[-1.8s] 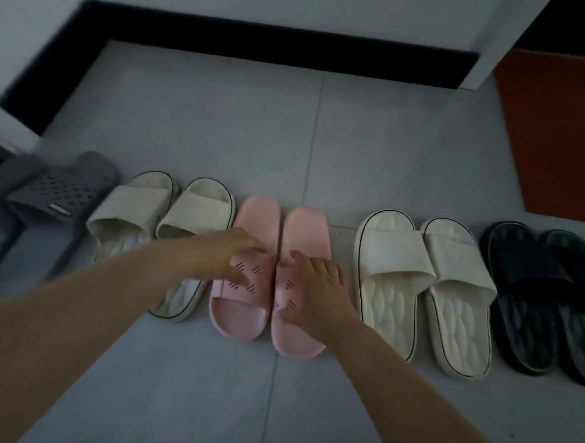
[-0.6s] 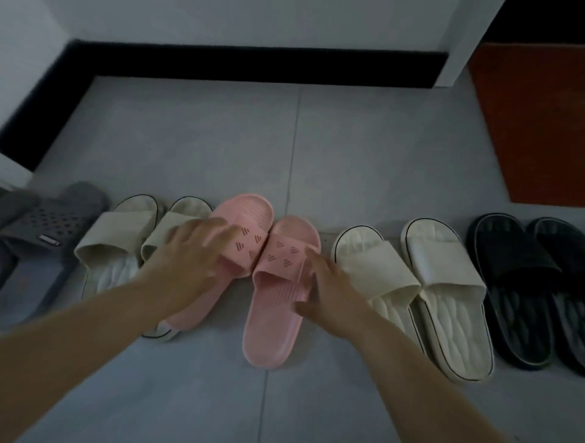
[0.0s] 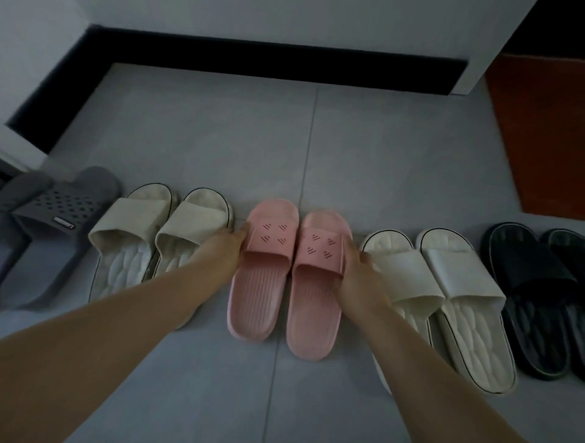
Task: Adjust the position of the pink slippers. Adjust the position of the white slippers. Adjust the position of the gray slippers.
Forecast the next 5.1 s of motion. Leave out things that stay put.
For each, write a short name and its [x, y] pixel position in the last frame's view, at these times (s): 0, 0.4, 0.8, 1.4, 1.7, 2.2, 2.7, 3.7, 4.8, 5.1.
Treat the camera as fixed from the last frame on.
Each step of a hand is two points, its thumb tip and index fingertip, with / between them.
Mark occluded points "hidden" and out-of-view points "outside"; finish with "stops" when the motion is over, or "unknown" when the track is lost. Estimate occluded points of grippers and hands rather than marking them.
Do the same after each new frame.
white slipper with black trim: [131, 245] [131, 245] [123, 251] [123, 252] [166, 228] [188, 266] [92, 255] [137, 245] stops
white slipper with black trim: [192, 242] [192, 242] [181, 250] [129, 183] [104, 258] [124, 262] [160, 241] [189, 253] stops
gray perforated slipper: [14, 215] [14, 215] [14, 215] [14, 215] [14, 215] [14, 215] [14, 215] [14, 215] outside outside
gray perforated slipper: [57, 236] [57, 236] [57, 236] [57, 236] [57, 236] [57, 236] [57, 236] [57, 236] [46, 238] [31, 244]
left hand: [246, 249]/[246, 219] [172, 252]/[169, 222] [82, 258]/[73, 235] outside [2, 230]/outside [64, 254]/[71, 233] [8, 204]/[32, 209] [37, 279]/[56, 213] outside/[2, 180] outside/[1, 179]
right hand: [344, 272]/[346, 230] [236, 263]/[242, 233] [130, 255]/[170, 245] [129, 209]/[129, 205] [138, 231]/[128, 248] [153, 246]/[155, 255] [124, 230]/[128, 239] [180, 304]/[189, 259] [76, 226]/[64, 189] [66, 228]/[51, 192]

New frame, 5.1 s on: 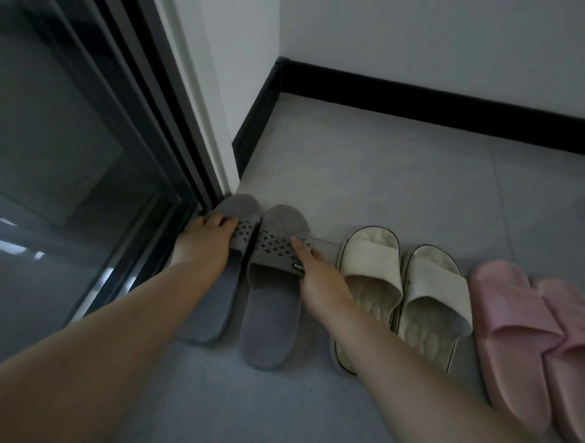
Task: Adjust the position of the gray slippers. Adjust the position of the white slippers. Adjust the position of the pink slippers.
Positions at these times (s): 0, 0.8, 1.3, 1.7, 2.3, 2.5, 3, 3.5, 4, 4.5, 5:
pink slipper: [514, 343] [514, 343] [514, 343] [514, 343] [512, 342] [498, 334] [489, 326] [497, 340] [497, 337] [496, 322] [496, 322]
pink slipper: [565, 352] [565, 352] [565, 352] [565, 352] [578, 364] [566, 355] [553, 346] [558, 359] [545, 331] stops
white slipper with black trim: [367, 294] [366, 301] [359, 299] [350, 297] [349, 285] stops
white slipper with black trim: [432, 311] [427, 324] [418, 319] [411, 315] stops
gray perforated slipper: [222, 269] [236, 236] [236, 236] [236, 236] [236, 236] [236, 236] [236, 236] [236, 236] hidden hidden hidden
gray perforated slipper: [274, 285] [286, 259] stops
left hand: [219, 234]/[234, 209] [382, 295]/[394, 239] [349, 273]/[373, 236] [341, 270]/[361, 236] [509, 326]/[509, 277] [508, 343]/[511, 293] [500, 324]/[504, 286] [510, 344]/[511, 299] [524, 326]/[514, 275] outside outside
right hand: [307, 271]/[291, 230] [454, 326]/[463, 284] [456, 311]/[454, 271] [447, 307]/[445, 267] outside outside outside outside outside outside outside

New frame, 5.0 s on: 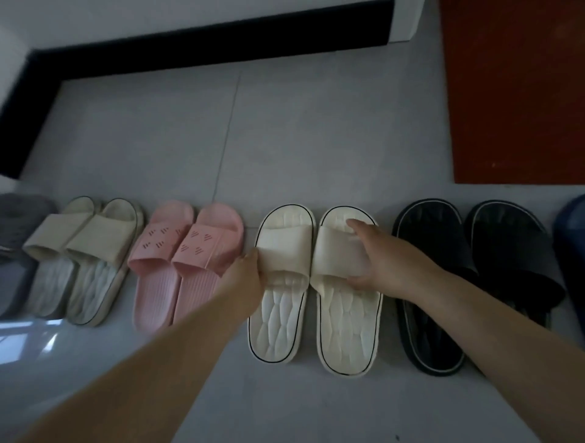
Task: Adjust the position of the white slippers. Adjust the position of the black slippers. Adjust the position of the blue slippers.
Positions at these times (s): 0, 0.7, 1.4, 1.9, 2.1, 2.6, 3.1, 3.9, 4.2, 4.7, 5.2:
white slipper with black trim: [282, 281] [273, 277] [273, 256] stops
white slipper with black trim: [347, 289] [338, 272] stops
black slipper with white trim: [432, 285] [432, 285] [425, 280] [419, 263] stops
black slipper with white trim: [514, 274] [514, 274] [494, 283] [498, 268] stops
navy blue slipper: [572, 247] [572, 247] [572, 247] outside outside outside outside outside stops
left hand: [258, 267]/[257, 256] [331, 260]/[323, 191] [435, 264]/[411, 216] outside/[574, 221] [577, 261]/[538, 191] outside outside outside outside outside outside
right hand: [343, 282]/[344, 216] [444, 263]/[442, 210] [547, 276]/[545, 231] outside outside outside outside outside outside outside outside

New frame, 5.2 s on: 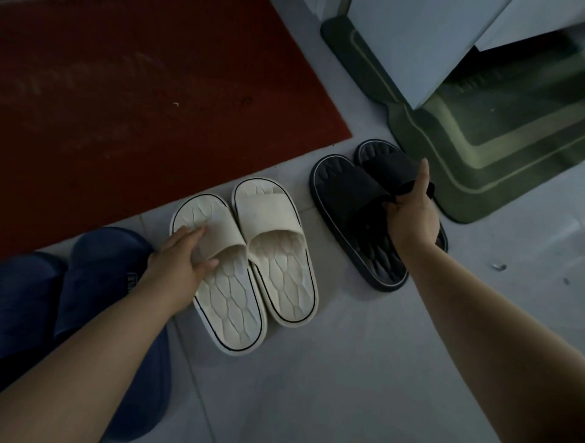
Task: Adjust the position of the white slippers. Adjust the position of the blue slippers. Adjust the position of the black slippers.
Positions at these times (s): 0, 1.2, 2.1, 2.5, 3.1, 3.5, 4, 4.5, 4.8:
navy blue slipper: [27, 315] [27, 315] [27, 315] [27, 315] [38, 367] [47, 371] [60, 348] stops
navy blue slipper: [114, 320] [114, 320] [114, 320] [114, 320] [132, 318] [141, 318] [115, 327] stops
white slipper with black trim: [221, 272] [220, 272] [236, 266] [238, 264] [235, 256] stops
white slipper with black trim: [276, 251] [276, 251] [290, 243] [285, 240] [287, 232] stops
black slipper with white trim: [402, 196] [406, 194] [386, 189] [386, 189] [386, 189] [386, 189] [386, 189] [386, 189] hidden
left hand: [217, 256]/[205, 221] [218, 256]/[204, 220] [215, 265]/[193, 228] [202, 270]/[183, 224] [50, 362]/[19, 298] [21, 368]/[14, 298] outside outside outside
right hand: [396, 203]/[431, 160] [398, 200]/[414, 167] [316, 226]/[299, 194] [285, 243]/[274, 200] [154, 301]/[131, 244] [159, 304]/[137, 248] outside outside outside

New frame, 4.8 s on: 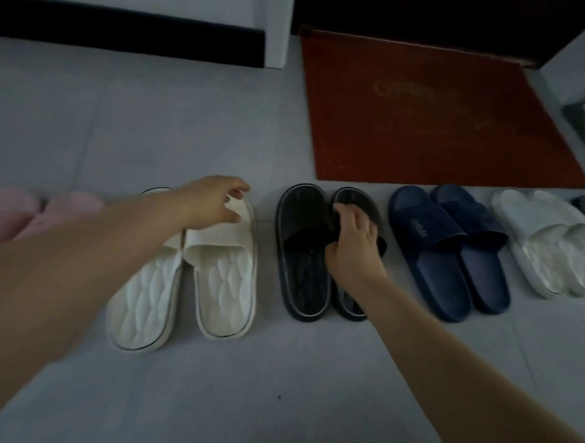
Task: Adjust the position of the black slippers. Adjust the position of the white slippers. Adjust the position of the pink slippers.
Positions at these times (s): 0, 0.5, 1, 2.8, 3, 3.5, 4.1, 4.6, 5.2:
pink slipper: [14, 215] [14, 215] outside outside stops
pink slipper: [64, 215] [64, 215] [64, 215] [64, 215] [64, 215] [64, 215] [64, 215] [70, 276] [53, 274]
white slipper with black trim: [146, 274] [148, 266] [157, 260] stops
white slipper with black trim: [222, 263] [226, 259] [216, 262] [228, 250] stops
left hand: [242, 222]/[247, 188] [154, 239]/[157, 209] [21, 227]/[33, 206] outside outside outside outside outside outside
right hand: [335, 241]/[337, 201] [246, 250]/[253, 233] [168, 248]/[180, 202] outside outside outside outside outside/[37, 219] outside/[25, 217]

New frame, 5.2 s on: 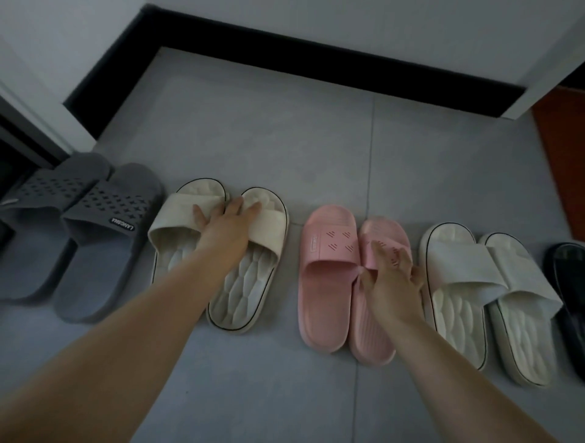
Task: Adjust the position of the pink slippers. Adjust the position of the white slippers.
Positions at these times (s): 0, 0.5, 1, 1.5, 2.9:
white slipper with black trim: [183, 239] [192, 261] [196, 251] [204, 253] [235, 228]
white slipper with black trim: [523, 306] [516, 305] [515, 304] [516, 302] [498, 307]
left hand: [231, 230]/[255, 196] [248, 244]/[253, 180] [226, 236]/[227, 202] [229, 237]/[234, 204] [434, 276]/[453, 248]
right hand: [362, 264]/[375, 238] [494, 299]/[522, 266] [502, 298]/[538, 279] [499, 304]/[528, 280] [510, 304]/[501, 286]

